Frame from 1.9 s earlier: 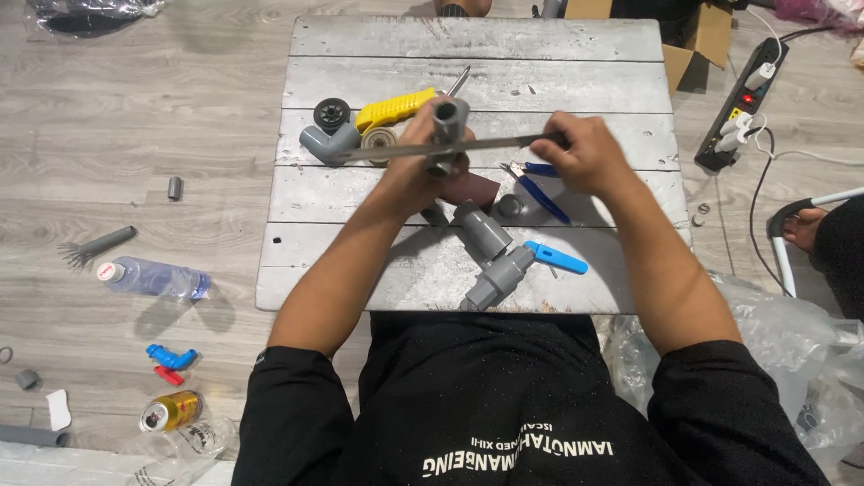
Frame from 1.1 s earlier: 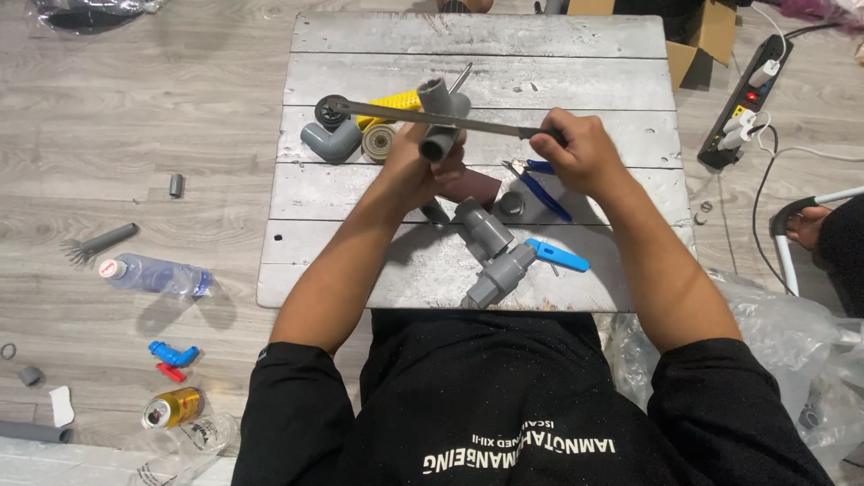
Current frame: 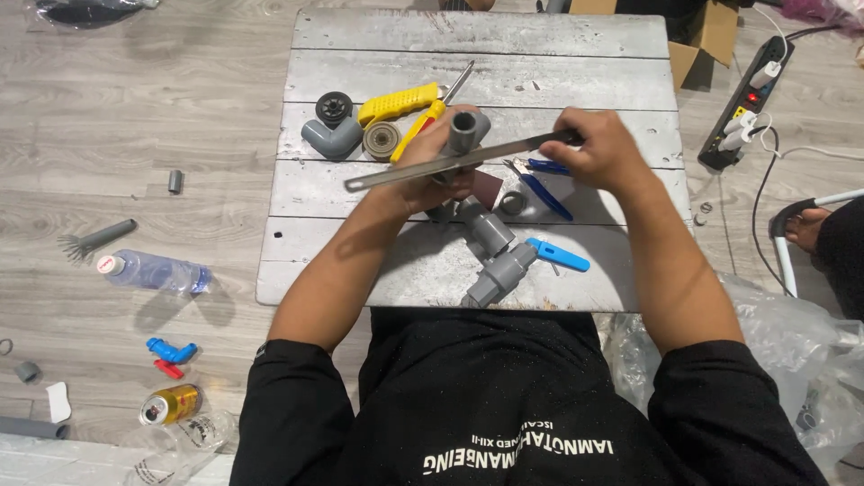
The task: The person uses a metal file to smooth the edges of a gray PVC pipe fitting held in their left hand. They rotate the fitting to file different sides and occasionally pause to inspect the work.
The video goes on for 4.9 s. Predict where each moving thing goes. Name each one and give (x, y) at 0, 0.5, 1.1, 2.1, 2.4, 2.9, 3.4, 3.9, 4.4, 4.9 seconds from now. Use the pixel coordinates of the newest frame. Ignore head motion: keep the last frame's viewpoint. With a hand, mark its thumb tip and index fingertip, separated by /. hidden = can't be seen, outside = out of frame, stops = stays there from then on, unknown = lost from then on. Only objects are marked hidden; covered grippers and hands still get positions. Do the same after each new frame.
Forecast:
gray PVC pipe fitting: (460, 144) (459, 146) (469, 164) (456, 148) (464, 159) (459, 150) (460, 152) (471, 167) (461, 157) (455, 149)
metal file with black handle: (463, 159) (479, 158) (453, 187) (485, 158) (470, 176) (484, 161) (477, 165) (465, 189) (485, 168) (486, 159)
left hand: (456, 112)/(475, 111) (463, 126)/(486, 118) (477, 135)/(498, 132) (459, 121)/(484, 119) (473, 126)/(494, 126) (469, 121)/(492, 122) (469, 129)/(492, 124) (480, 142)/(504, 135) (477, 140)/(499, 139) (465, 125)/(483, 119)
right hand: (533, 145)/(561, 148) (545, 146)/(573, 138) (521, 164)/(550, 152) (544, 146)/(570, 138) (532, 156)/(559, 143) (543, 149)/(571, 137) (540, 148)/(566, 139) (528, 166)/(557, 149) (541, 159)/(569, 142) (543, 149)/(572, 139)

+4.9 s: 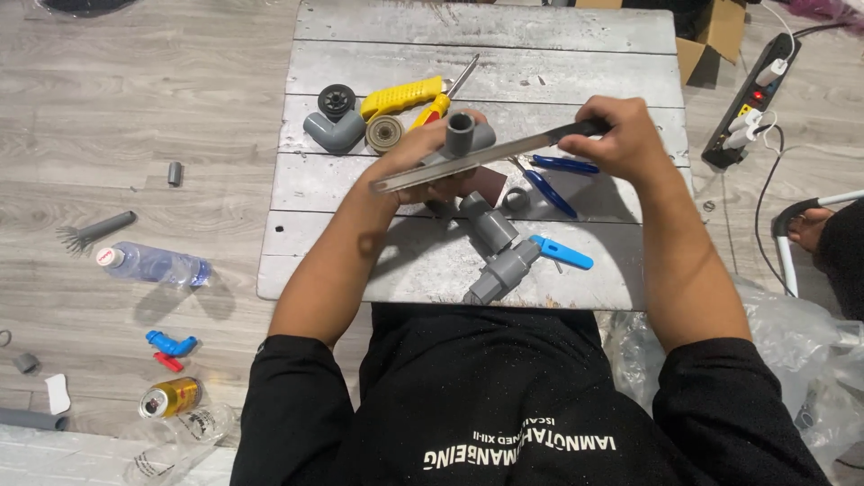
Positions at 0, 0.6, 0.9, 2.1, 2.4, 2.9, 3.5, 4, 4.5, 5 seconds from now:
gray PVC pipe fitting: (459, 144) (475, 164) (475, 166) (478, 165) (470, 150) (478, 162) (456, 143) (477, 165) (471, 159) (454, 144)
metal file with black handle: (490, 155) (462, 187) (460, 191) (466, 189) (477, 168) (468, 185) (481, 156) (461, 188) (469, 178) (490, 155)
left hand: (469, 121)/(488, 114) (483, 134)/(502, 135) (486, 134)/(503, 134) (490, 134)/(509, 140) (474, 127)/(493, 119) (490, 136)/(512, 134) (465, 120)/(482, 111) (486, 136)/(502, 138) (481, 126)/(498, 130) (466, 122)/(485, 114)
right hand: (547, 146)/(577, 136) (525, 166)/(551, 152) (527, 166)/(551, 151) (530, 162)/(557, 145) (538, 153)/(565, 137) (530, 164)/(558, 146) (539, 149)/(568, 139) (527, 167)/(551, 153) (532, 161)/(554, 149) (548, 148)/(573, 135)

